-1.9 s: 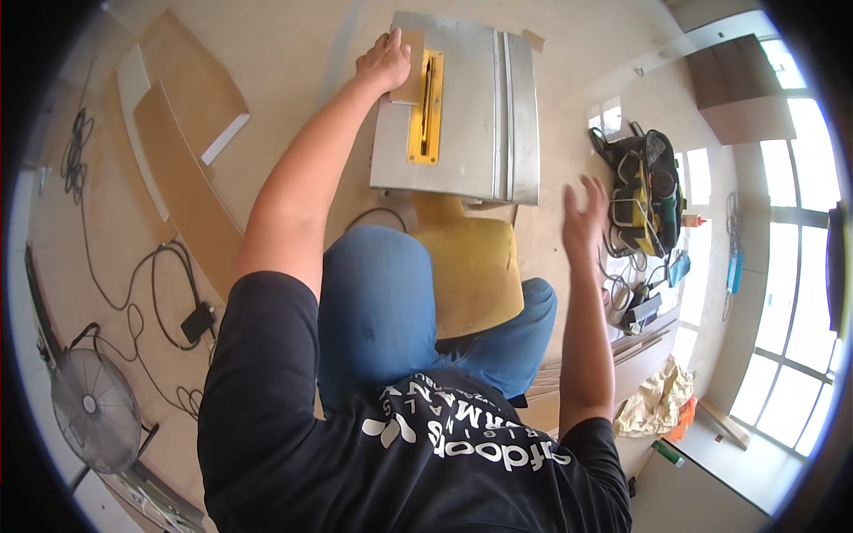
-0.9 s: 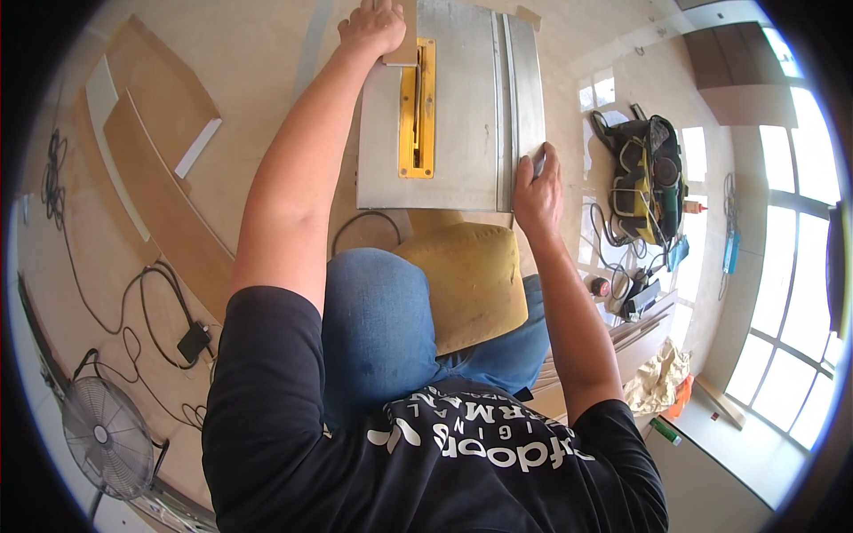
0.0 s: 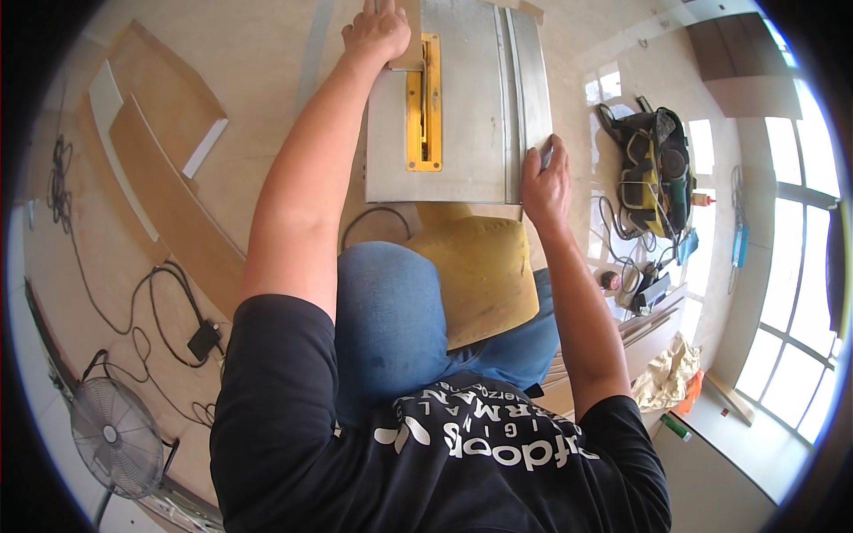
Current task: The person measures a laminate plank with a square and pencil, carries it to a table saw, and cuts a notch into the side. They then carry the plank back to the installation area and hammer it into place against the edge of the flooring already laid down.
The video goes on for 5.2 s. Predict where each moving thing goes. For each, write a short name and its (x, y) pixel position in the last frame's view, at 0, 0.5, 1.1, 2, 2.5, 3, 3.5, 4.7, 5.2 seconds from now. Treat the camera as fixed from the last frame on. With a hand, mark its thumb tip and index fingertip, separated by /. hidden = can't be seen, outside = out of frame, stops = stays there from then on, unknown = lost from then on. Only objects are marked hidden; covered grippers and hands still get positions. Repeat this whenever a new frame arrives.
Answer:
small laminate offcut strip: (411, 32) (410, 39) (412, 29) (412, 48) (411, 66) (410, 84) (408, 100) (300, 215) (277, 220)
left hand: (400, 10)/outside (402, 15)/outside (402, 8)/outside (403, 23)/(386, 4) (400, 42)/(387, 19) (400, 59)/(385, 34) (400, 76)/(383, 50) (282, 201)/(282, 198) (262, 322)/(245, 336)

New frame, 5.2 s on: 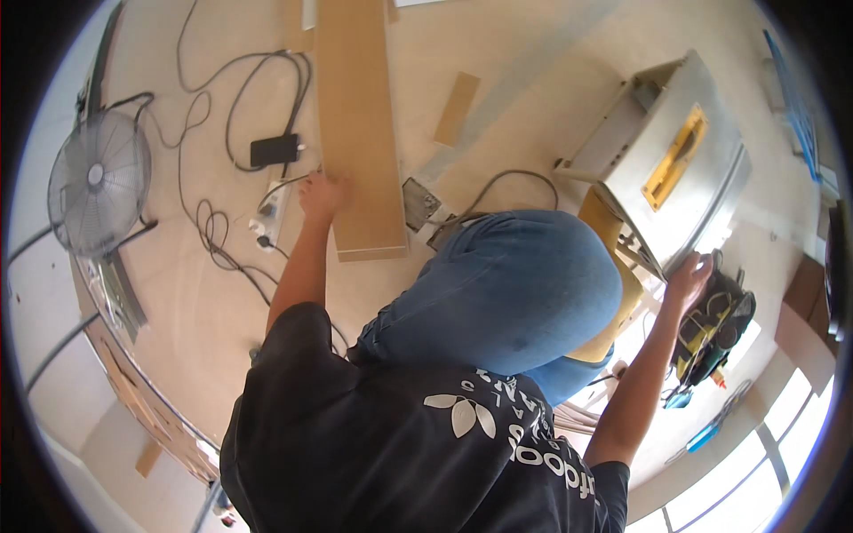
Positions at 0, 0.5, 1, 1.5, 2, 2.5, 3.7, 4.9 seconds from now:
long wood-look laminate plank: (356, 100) (329, 129) (354, 161) (340, 166) (356, 114) (426, 38) (682, 40) (664, 46)
left hand: (346, 179)/(315, 179) (340, 206)/(315, 209) (352, 234)/(353, 240) (351, 238)/(352, 245) (371, 219)/(372, 233) (350, 123)/(382, 104) outside outside
right hand: (696, 252)/(709, 254) (692, 241)/(704, 242) (702, 252)/(714, 254) (693, 242)/(706, 245) (663, 294)/(679, 286) (647, 306)/(648, 259) (761, 216)/(756, 218) (729, 204)/(723, 207)

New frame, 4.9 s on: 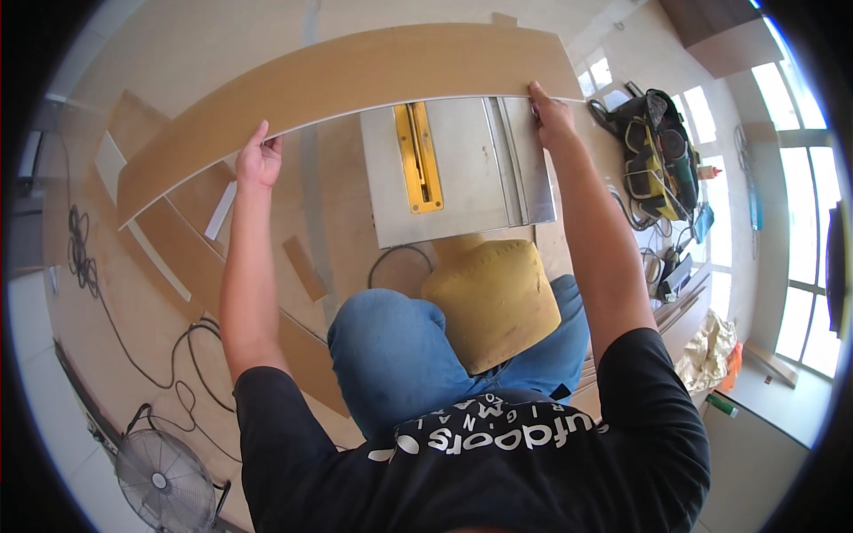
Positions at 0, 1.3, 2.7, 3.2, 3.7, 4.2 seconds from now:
long wood-look laminate plank: (333, 77) (350, 80) (345, 105) (347, 112) (350, 122) (350, 134)
left hand: (263, 123)/(258, 115) (260, 134)/(258, 124) (267, 156)/(262, 146) (266, 164)/(263, 154) (265, 177)/(263, 165) (268, 190)/(263, 177)
right hand: (530, 82)/(531, 89) (532, 91)/(531, 99) (542, 117)/(541, 122) (544, 128)/(543, 132) (544, 138)/(538, 151) (549, 148)/(542, 159)

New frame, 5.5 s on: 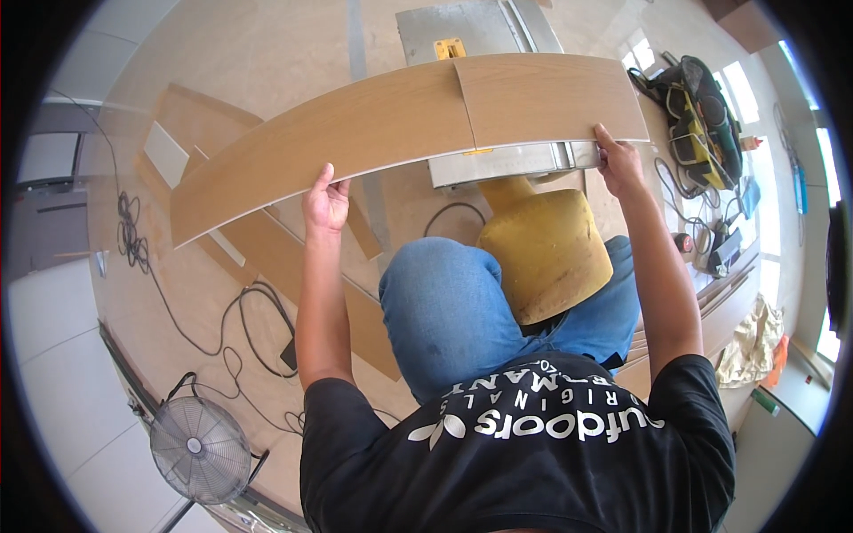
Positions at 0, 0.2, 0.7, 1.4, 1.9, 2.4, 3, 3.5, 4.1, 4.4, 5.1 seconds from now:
long wood-look laminate plank: (397, 116) (395, 120) (339, 151) (217, 224) (286, 186) (306, 177) stops
long wood-look laminate plank: (273, 253) (273, 253) (273, 253) (273, 253) (273, 253) (262, 282) (230, 279) (178, 168) (431, 24) outside (454, 23)
short cut laminate piece: (549, 99) (549, 104) (561, 139) hidden hidden hidden hidden hidden hidden hidden hidden
left hand: (327, 167)/(323, 153) (326, 173)/(322, 159) (304, 189)/(314, 181) (190, 230)/(194, 224) (279, 199)/(278, 200) (289, 280)/(282, 288) (270, 292)/(279, 293) (206, 260)/(223, 268) (197, 138)/(200, 136) (286, 80)/(291, 74) (389, 63)/(385, 62)
right hand: (597, 126)/(593, 140) (598, 130)/(595, 143) (621, 167)/(613, 174) (667, 378)/(668, 375) (708, 273)/(709, 274) (680, 235)/(688, 230) (679, 227)/(691, 214) (616, 73)/(596, 38) (689, 90)/(675, 68) (620, 19)/(609, 13) (566, 49)/(569, 53)

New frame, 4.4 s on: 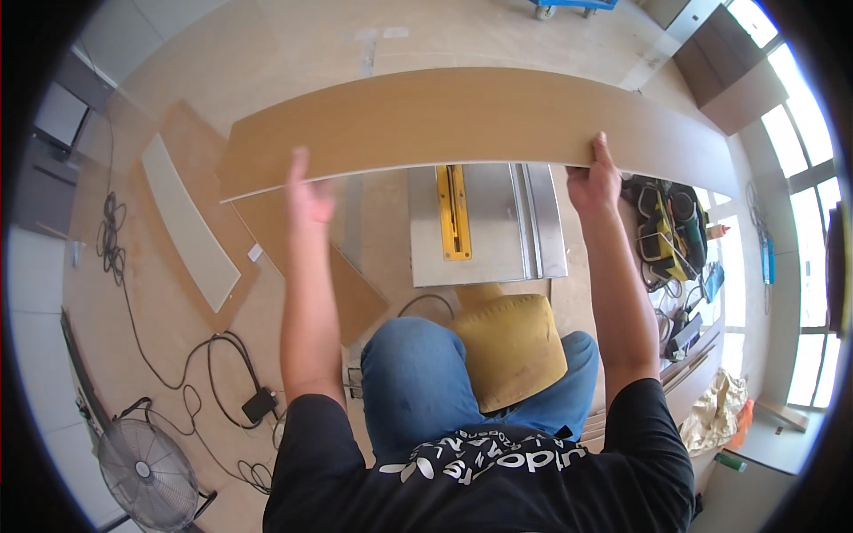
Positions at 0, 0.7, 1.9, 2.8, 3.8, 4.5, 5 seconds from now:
long wood-look laminate plank: (467, 116) (456, 129) (456, 135) (448, 149) (447, 167) (447, 179) (446, 189)
left hand: (295, 152)/(299, 145) (390, 152)/(386, 150) (393, 160)/(388, 157) (395, 175)/(389, 172) (396, 196)/(391, 192) (396, 212)/(392, 207) (394, 221)/(390, 217)
right hand: (606, 136)/(598, 128) (552, 156)/(554, 160) (554, 159)/(556, 163) (560, 172)/(559, 177) (564, 192)/(562, 196) (565, 205)/(564, 212) (566, 213)/(564, 220)

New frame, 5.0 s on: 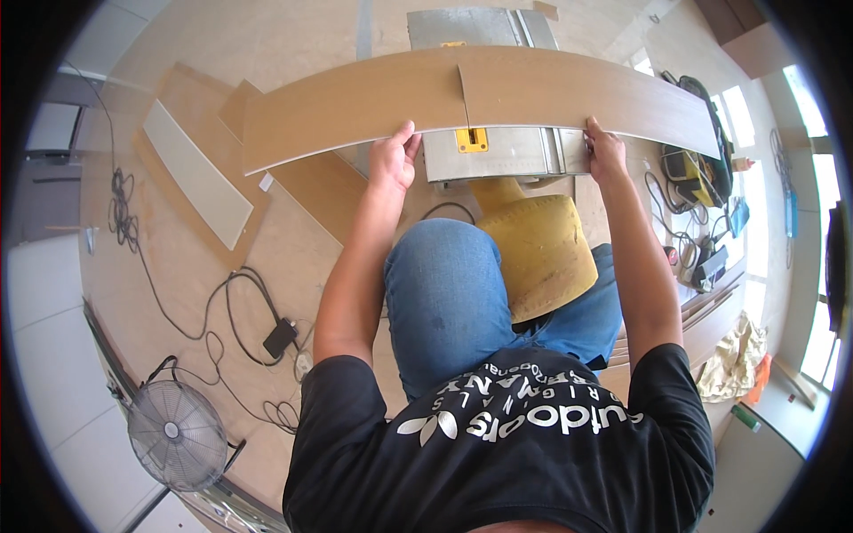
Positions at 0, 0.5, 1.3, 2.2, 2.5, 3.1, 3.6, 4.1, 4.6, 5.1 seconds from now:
long wood-look laminate plank: (313, 179) (313, 179) (313, 179) (313, 179) (313, 179) (313, 179) (313, 179) (313, 179) (246, 136) (222, 168)
long wood-look laminate plank: (460, 88) (460, 95) (454, 105) (324, 134) (271, 136) (215, 169) (303, 202) (350, 188) (350, 188) (320, 230)
half-length cut laminate piece: hidden hidden (590, 112) (656, 265) (690, 351) (645, 372) hidden hidden hidden hidden
left hand: (408, 122)/(403, 119) (409, 131)/(405, 126) (410, 143)/(409, 141) (346, 159)/(355, 166) (301, 165)/(312, 166) (250, 202)/(241, 190) (295, 232)/(304, 234) (307, 205)/(292, 212) (303, 170)/(295, 182) (257, 236)/(255, 233)
right hand: (589, 116)/(587, 124) (592, 124)/(588, 134) (595, 136)/(592, 146) (690, 282)/(687, 275) (699, 372)/(699, 365) (679, 306)/(685, 301) outside (510, 3)/(538, 17) outside/(518, 10) outside/(519, 8)

